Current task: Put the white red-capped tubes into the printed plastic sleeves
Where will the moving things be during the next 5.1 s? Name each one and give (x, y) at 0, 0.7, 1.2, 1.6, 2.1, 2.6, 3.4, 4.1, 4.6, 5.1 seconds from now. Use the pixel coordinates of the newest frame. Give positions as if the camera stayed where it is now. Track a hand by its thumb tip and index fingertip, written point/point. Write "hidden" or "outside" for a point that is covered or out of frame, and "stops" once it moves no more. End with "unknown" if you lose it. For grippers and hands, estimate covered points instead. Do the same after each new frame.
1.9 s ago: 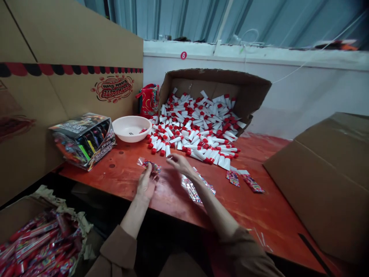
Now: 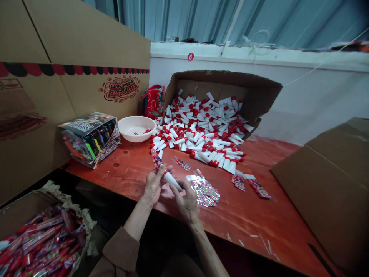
white red-capped tube: (172, 181) (169, 181) (158, 178) hidden hidden hidden hidden hidden hidden hidden
printed plastic sleeve: (159, 162) (170, 182) (160, 181) hidden hidden hidden hidden hidden hidden hidden
white red-capped tube: (160, 155) (160, 155) (160, 155) (160, 155) (160, 155) (159, 155) (170, 174) (168, 182) (169, 176) (104, 230)
printed plastic sleeve: (182, 164) (182, 164) (182, 164) (181, 162) (163, 176) (147, 166) (150, 166) (160, 170) (169, 177) (101, 229)
left hand: (166, 168)/(168, 167) (167, 176)/(169, 172) (162, 180)/(163, 178) unknown
right hand: (171, 184)/(172, 184) (172, 194)/(175, 194) (171, 185)/(172, 188) (183, 162)/(185, 163) (167, 178)/(168, 179) (161, 158)/(159, 158) (173, 178)/(172, 178) (170, 187)/(167, 188) (172, 187)/(174, 194) (194, 175)/(195, 176)

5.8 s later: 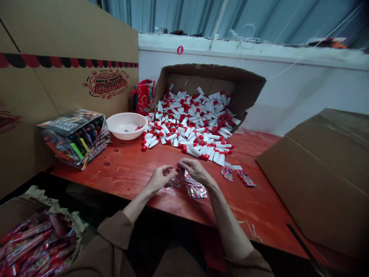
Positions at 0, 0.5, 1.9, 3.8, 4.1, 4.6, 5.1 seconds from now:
white red-capped tube: hidden hidden (179, 166) (72, 251) hidden hidden hidden
printed plastic sleeve: (180, 171) (167, 162) (157, 159) (70, 250) hidden hidden hidden
printed plastic sleeve: hidden hidden hidden (166, 180) (161, 177) (156, 172) (162, 169)
left hand: (177, 174)/(176, 170) (172, 163)/(171, 168) (160, 158)/(161, 161) (78, 220)/(84, 203) (153, 184)/(154, 179) (157, 172)/(157, 173) (160, 167)/(161, 168)
right hand: (179, 164)/(178, 169) (173, 164)/(173, 173) (180, 170)/(184, 167) (173, 180)/(174, 183) (167, 177)/(170, 181) (162, 178)/(162, 176) (165, 170)/(167, 175)

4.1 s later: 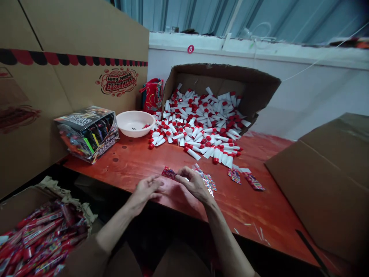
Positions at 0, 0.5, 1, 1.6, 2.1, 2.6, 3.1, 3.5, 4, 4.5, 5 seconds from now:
white red-capped tube: (193, 153) (193, 153) (193, 153) (191, 152) (183, 165) (192, 164) (187, 161) (191, 168) (184, 171) (178, 169) (177, 170)
printed plastic sleeve: (170, 174) (166, 169) (171, 166) (165, 158) (162, 159) (165, 159) (170, 163) (167, 162) (168, 161) (163, 157) (162, 155)
left hand: (162, 180)/(163, 176) (166, 168)/(166, 170) (169, 164)/(170, 166) (163, 155)/(163, 160) (160, 155)/(161, 158) (163, 157)/(164, 160) (167, 160)/(170, 163) (163, 160)/(166, 162) (169, 160)/(170, 161) stops
right hand: (176, 175)/(179, 178) (171, 175)/(171, 174) (175, 168)/(176, 172) (189, 152)/(191, 152) (183, 171)/(182, 167) (192, 167)/(188, 166) (179, 165)/(179, 162) (187, 170)/(189, 167) (181, 174)/(184, 171) (177, 171)/(178, 169) (182, 176)/(183, 186)

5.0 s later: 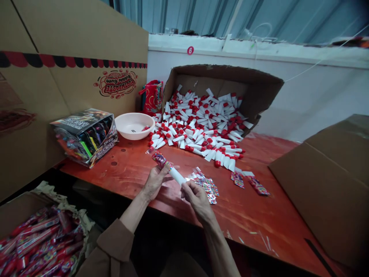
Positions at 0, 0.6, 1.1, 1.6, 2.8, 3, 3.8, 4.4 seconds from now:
white red-capped tube: (177, 176) (174, 174) (156, 175) hidden hidden hidden hidden hidden
printed plastic sleeve: (161, 160) (175, 175) (157, 178) hidden hidden hidden hidden hidden
white red-capped tube: hidden hidden hidden hidden hidden hidden (233, 165) (207, 181)
printed plastic sleeve: hidden hidden (238, 179) (238, 175) (200, 181) (202, 179) (193, 171) (185, 170)
left hand: (168, 164)/(172, 165) (173, 169)/(176, 167) (159, 178)/(160, 177) (95, 203)/(101, 192) (198, 182)/(195, 181) (200, 179)/(197, 180) (185, 165)/(184, 169) (180, 165)/(179, 169)
right hand: (182, 182)/(183, 192) (179, 184)/(176, 192) (187, 186)/(186, 191) (230, 163)/(234, 162) (200, 183)/(200, 180) (200, 182)/(201, 183) (229, 161)/(232, 160) (208, 185)/(204, 177)

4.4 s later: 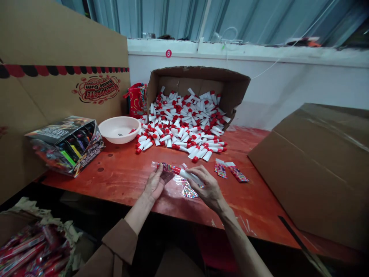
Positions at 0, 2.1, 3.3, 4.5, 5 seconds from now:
white red-capped tube: hidden hidden (198, 153) (186, 166) (179, 172)
printed plastic sleeve: hidden (186, 177) (166, 166) (163, 167) (159, 166)
left hand: (163, 163)/(164, 167) (79, 221)/(82, 207) (162, 163)/(162, 167) (159, 162)/(161, 166) (163, 163)/(164, 164)
right hand: (189, 179)/(185, 172) (187, 176)/(188, 179) (196, 157)/(192, 153) (186, 166)/(187, 164) (177, 173)/(180, 170)

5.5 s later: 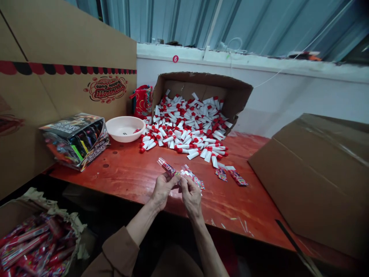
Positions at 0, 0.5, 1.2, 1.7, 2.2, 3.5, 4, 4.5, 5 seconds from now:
white red-capped tube: (171, 171) (171, 176) (127, 185) (143, 183) hidden hidden hidden hidden hidden
printed plastic sleeve: (170, 169) (171, 177) (128, 188) (143, 187) hidden hidden hidden hidden hidden
white red-capped tube: (214, 160) (214, 160) (214, 160) (214, 160) (214, 160) (216, 161) (185, 175) (182, 175) (180, 174)
printed plastic sleeve: hidden hidden hidden hidden (189, 167) (166, 165) (165, 165) (164, 163) (163, 163)
left hand: (180, 175)/(178, 175) (175, 176)/(175, 173) (133, 187)/(132, 184) (149, 186)/(148, 185) (66, 237)/(72, 222) (165, 158)/(166, 164) (165, 160)/(164, 164) (168, 162)/(167, 162) (167, 162)/(167, 162)
right hand: (183, 179)/(180, 188) (178, 187)/(176, 198) (187, 176)/(192, 176) (191, 175)/(194, 177) (187, 162)/(189, 164) (214, 161)/(216, 159) (191, 178)/(185, 173) (187, 180)/(183, 173) (186, 180)/(183, 173)

